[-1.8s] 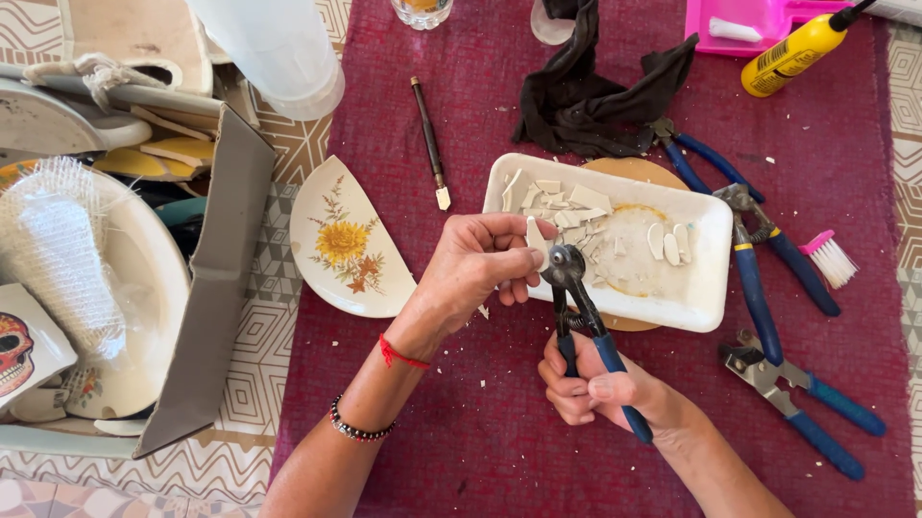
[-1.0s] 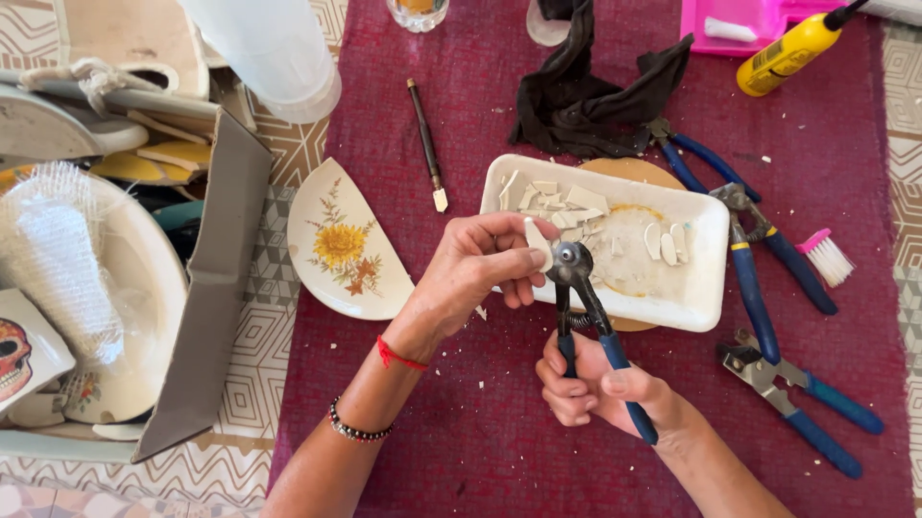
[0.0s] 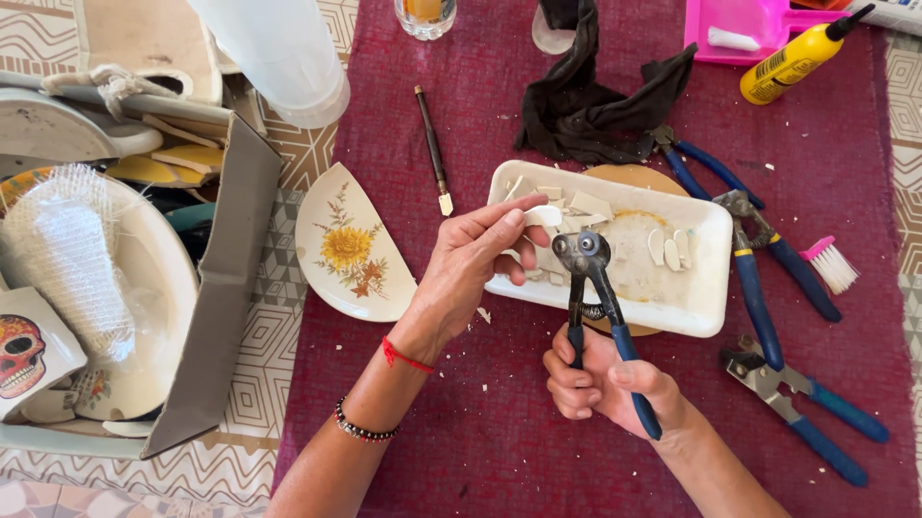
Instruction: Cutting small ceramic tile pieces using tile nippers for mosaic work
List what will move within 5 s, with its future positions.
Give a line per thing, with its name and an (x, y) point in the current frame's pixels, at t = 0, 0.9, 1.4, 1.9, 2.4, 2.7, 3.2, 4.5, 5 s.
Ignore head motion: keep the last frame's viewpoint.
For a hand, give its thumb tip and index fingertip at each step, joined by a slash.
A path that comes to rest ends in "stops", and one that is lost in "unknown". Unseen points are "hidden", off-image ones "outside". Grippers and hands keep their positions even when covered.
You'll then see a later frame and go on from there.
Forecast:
wheeled tile nippers with blue handles: (596, 308) (596, 307) (597, 308) (596, 310) (574, 350) (525, 399) (524, 388) (571, 402) (638, 376)
petal-shaped white ceramic piece: (542, 217) (532, 219) (537, 216) (538, 217) (517, 237) (579, 242) (671, 248) stops
left hand: (521, 216)/(548, 200) (529, 225)/(528, 220) (537, 238)/(544, 206) (517, 212)/(546, 204) (512, 248)/(512, 247) (561, 245)/(577, 215) (557, 209)/(551, 187) (495, 204)/(527, 183) (538, 282)/(568, 269)
right hand: (610, 377)/(574, 364) (608, 377)/(573, 362) (608, 376)/(572, 361) (606, 378)/(572, 363) (553, 436)/(542, 392) (528, 492)/(530, 441) (531, 472)/(523, 421) (568, 465)/(558, 441) (605, 439)/(588, 402)

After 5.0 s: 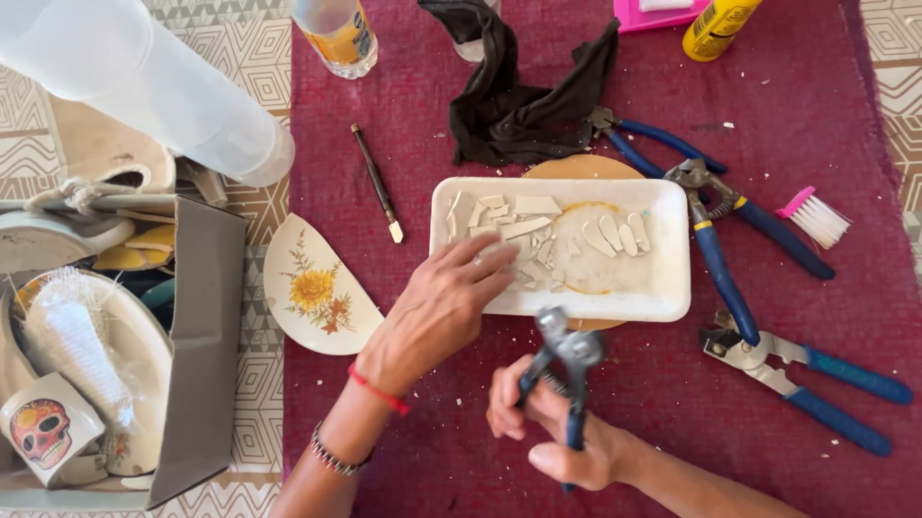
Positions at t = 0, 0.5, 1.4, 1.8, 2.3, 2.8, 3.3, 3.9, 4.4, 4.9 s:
wheeled tile nippers with blue handles: (562, 381) (649, 328) (605, 323) (589, 325) (561, 336) (531, 345) (531, 339) stops
oblong white ceramic strip: (524, 226) (524, 226) (505, 220) (486, 236) (470, 236) (465, 263) (467, 278) stops
left hand: (482, 294)/(511, 276) (479, 241)/(494, 236) (475, 230)/(484, 212) (480, 236)/(478, 227) (451, 237)/(424, 244) (475, 258)/(470, 255) (485, 260)/(482, 273) stops
right hand: (529, 449)/(515, 413) (579, 381)/(576, 348) (555, 386)/(556, 353) (543, 389)/(543, 358) (530, 406)/(527, 374) (521, 411)/(507, 389) (527, 402)/(512, 383) (522, 397)/(522, 383) stops

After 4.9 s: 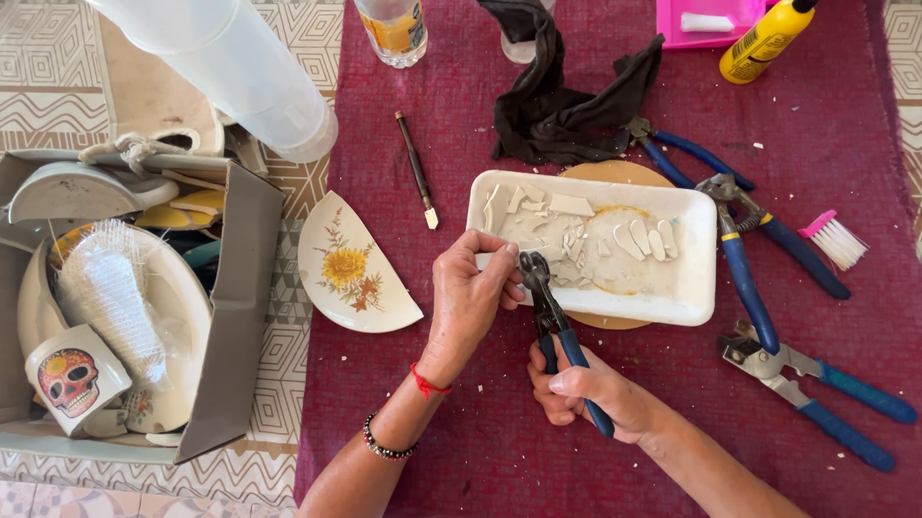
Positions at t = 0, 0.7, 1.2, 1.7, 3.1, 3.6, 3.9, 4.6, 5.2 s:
wheeled tile nippers with blue handles: (553, 325) (556, 324) (557, 323) (557, 322) (564, 327) (586, 304) (585, 300) (575, 304) (571, 308)
oblong white ceramic strip: (498, 262) (502, 267) (500, 263) (498, 262) (479, 237) (484, 240) (507, 246) (504, 246) (508, 253)
left hand: (512, 247)/(508, 260) (507, 241)/(506, 262) (515, 244)/(510, 258) (514, 249)/(507, 255) (490, 236)/(486, 229) (498, 235)/(500, 237) (517, 252)/(513, 223) (514, 248)/(509, 240) (496, 245)/(520, 225)
right hand: (549, 387)/(544, 371) (546, 383)/(550, 372) (554, 381)/(546, 367) (558, 380)/(545, 368) (558, 396)/(539, 376) (578, 371)/(557, 355) (578, 364)/(556, 349) (568, 366)/(554, 352) (569, 366)/(544, 352)

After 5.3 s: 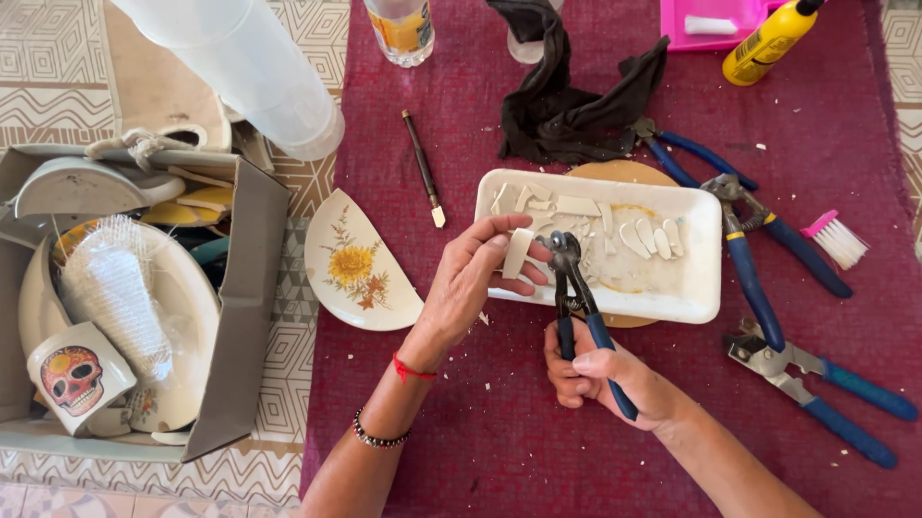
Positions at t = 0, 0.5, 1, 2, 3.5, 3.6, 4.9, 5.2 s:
oblong white ceramic strip: (517, 253) (525, 265) (524, 270) stops
left hand: (504, 236)/(530, 223) (524, 250)/(534, 247) stops
right hand: (578, 363)/(552, 349) (570, 373)/(548, 358) (571, 375)/(543, 357) (561, 378)/(563, 370) (575, 381)/(558, 367) (574, 380)/(561, 367) (573, 381)/(564, 367) (572, 379)/(570, 367)

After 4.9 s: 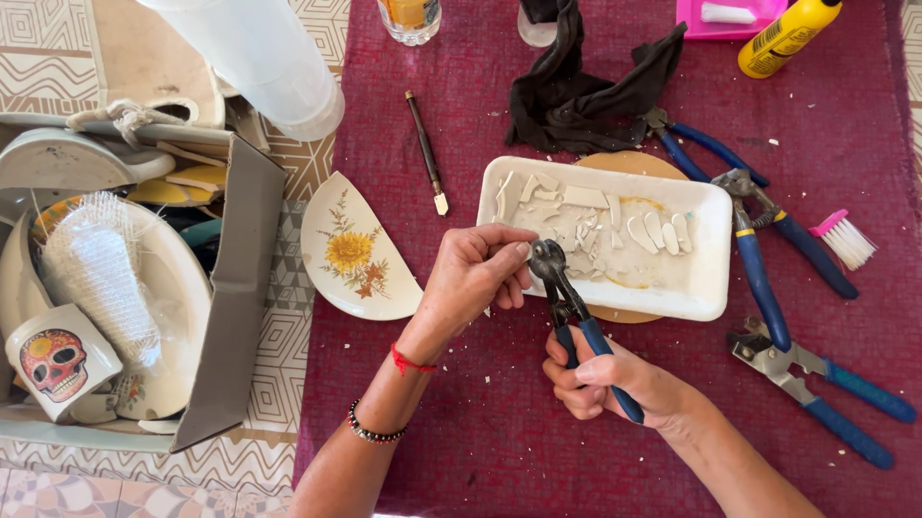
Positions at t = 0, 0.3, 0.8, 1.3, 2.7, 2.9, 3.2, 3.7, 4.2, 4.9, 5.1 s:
oblong white ceramic strip: (523, 262) (522, 261) (521, 256) (514, 252) stops
left hand: (525, 248)/(539, 243) (525, 247)/(541, 245) (528, 245)/(548, 231) (529, 260)/(527, 230) (524, 262)/(523, 255) stops

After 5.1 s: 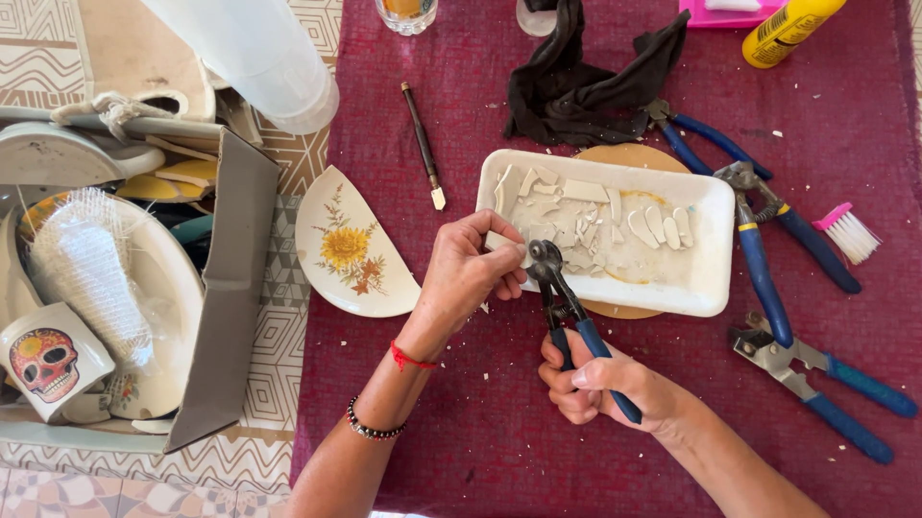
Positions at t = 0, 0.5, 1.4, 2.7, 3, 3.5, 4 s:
wheeled tile nippers with blue handles: (568, 312) (562, 309) (566, 312) (587, 297) (586, 298) (577, 308) (572, 316)
left hand: (520, 253)/(521, 248) (519, 252)/(519, 249) (519, 246)/(513, 244) (529, 242)/(530, 225) (532, 249)/(516, 238) (530, 241)/(530, 216) (524, 239)/(532, 223)
right hand: (577, 383)/(563, 367) (558, 381)/(566, 369) (581, 381)/(558, 368) (599, 360)/(568, 350) (596, 367)/(567, 353) (591, 383)/(563, 364) (586, 394)/(561, 371)

